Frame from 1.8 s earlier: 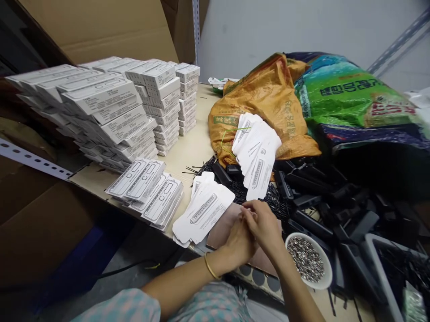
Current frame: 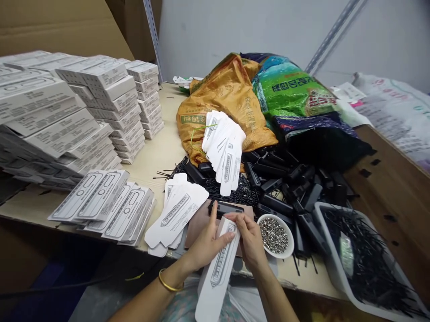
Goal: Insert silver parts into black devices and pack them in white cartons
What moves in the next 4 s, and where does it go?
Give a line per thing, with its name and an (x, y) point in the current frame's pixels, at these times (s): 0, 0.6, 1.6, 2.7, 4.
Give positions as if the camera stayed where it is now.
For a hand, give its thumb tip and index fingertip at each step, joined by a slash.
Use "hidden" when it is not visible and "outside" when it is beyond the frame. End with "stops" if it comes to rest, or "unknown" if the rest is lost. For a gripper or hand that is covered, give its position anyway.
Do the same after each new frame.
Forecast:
white printed carton: (220, 264) (210, 216) (222, 211) (224, 215) (125, 222)
black rectangular device: (230, 209) (238, 212) (220, 209) hidden hidden
right hand: (235, 215)/(230, 220) (218, 215)/(212, 207) (244, 194)/(241, 196) (224, 217)/(221, 212) (209, 228)/(208, 220)

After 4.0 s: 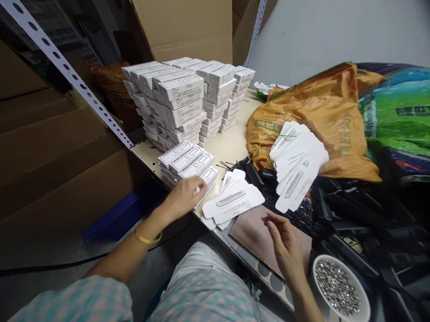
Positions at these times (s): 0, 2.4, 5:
black cable with yellow tag: (158, 244) (156, 244) (155, 211)
left hand: (206, 192)/(207, 191) (169, 198)/(173, 198) (180, 207)/(180, 198)
right hand: (269, 223)/(267, 217) (162, 242)/(156, 243) (157, 208)/(151, 206)

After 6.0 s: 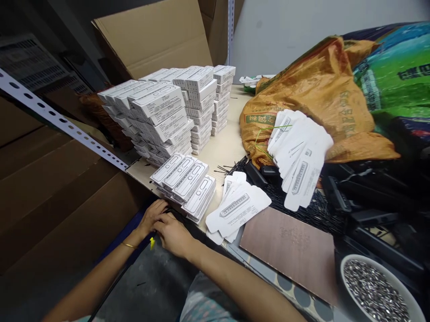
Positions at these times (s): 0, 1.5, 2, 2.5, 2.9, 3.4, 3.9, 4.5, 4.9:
black cable with yellow tag: (152, 241) (170, 238) (167, 238) (167, 237) (167, 237) (168, 237) hidden hidden hidden
right hand: (158, 233)/(150, 232) (177, 241)/(169, 231) (200, 251)/(193, 239) (228, 250)/(221, 240) (235, 251)/(228, 246) (262, 259)/(255, 257) (404, 283)/(386, 272) (359, 238)/(345, 233) (350, 203)/(344, 196)

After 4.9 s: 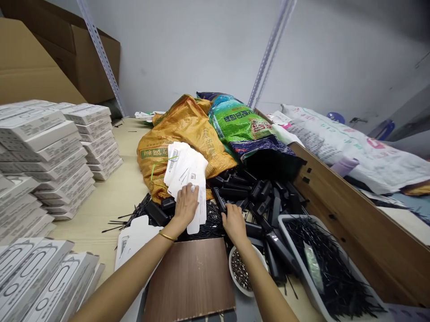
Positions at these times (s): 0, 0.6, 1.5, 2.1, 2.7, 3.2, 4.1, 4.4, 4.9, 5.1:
black rectangular device: (219, 200) (229, 205) (186, 256) (184, 256) (180, 255) (206, 250) (201, 263) stops
white printed carton: (200, 204) (200, 204) (200, 204) (200, 204) (200, 204) (200, 204) (197, 203) (193, 204) (191, 301) outside
left hand: (196, 201)/(199, 190) (231, 208)/(233, 204) (181, 245)/(181, 237) (195, 257)/(194, 251) (190, 252)/(188, 246) (213, 264)/(211, 248) (197, 238)/(197, 223) (190, 226)/(188, 209) (197, 272)/(191, 234) (201, 276)/(194, 252)
right hand: (226, 214)/(223, 209) (249, 259)/(247, 263) (212, 270)/(211, 272) (219, 264)/(218, 266) (207, 271)/(204, 276) (232, 246)/(232, 247) (202, 196)/(201, 187) (204, 192)/(208, 192) (205, 243)/(204, 233) (200, 257)/(200, 261)

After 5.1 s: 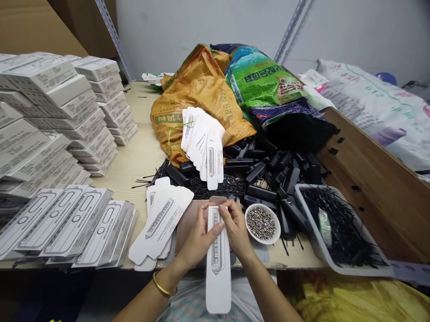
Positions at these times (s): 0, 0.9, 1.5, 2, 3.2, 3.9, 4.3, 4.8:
black rectangular device: (224, 211) (224, 211) (242, 199) (203, 200) hidden hidden hidden hidden
white printed carton: (218, 255) (178, 257) (200, 208) (202, 209) (212, 217) (212, 210) (209, 211) (136, 203)
right hand: (221, 208)/(220, 211) (198, 205)/(194, 208) (235, 197)/(244, 181) (228, 186)/(229, 191) (221, 196)/(221, 196) (219, 204)/(217, 200) (217, 209)/(212, 204) (241, 209)/(236, 209)

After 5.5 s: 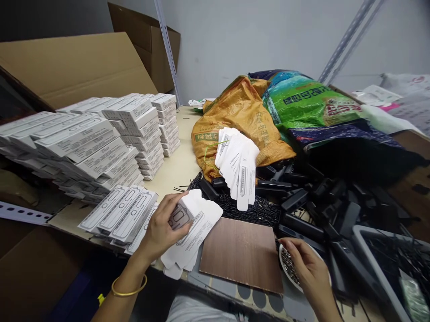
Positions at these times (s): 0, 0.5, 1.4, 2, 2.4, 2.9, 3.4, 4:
white printed carton: (181, 213) (183, 216) (152, 216) stops
black rectangular device: hidden hidden hidden hidden (260, 212) (256, 213) (249, 216) (249, 217)
left hand: (189, 217)/(189, 193) (187, 218)/(185, 194) (238, 210)/(241, 206) (270, 191)/(279, 189) (265, 213)/(266, 211) (254, 213)/(260, 212) (250, 219)/(251, 205) (254, 221)/(250, 206)
right hand: (286, 244)/(281, 244) (286, 245)/(281, 244) (292, 255)/(288, 257) (308, 253)/(303, 250) (287, 233)/(284, 231) (276, 216)/(275, 218) (280, 232)/(277, 231) (277, 239)/(272, 241)

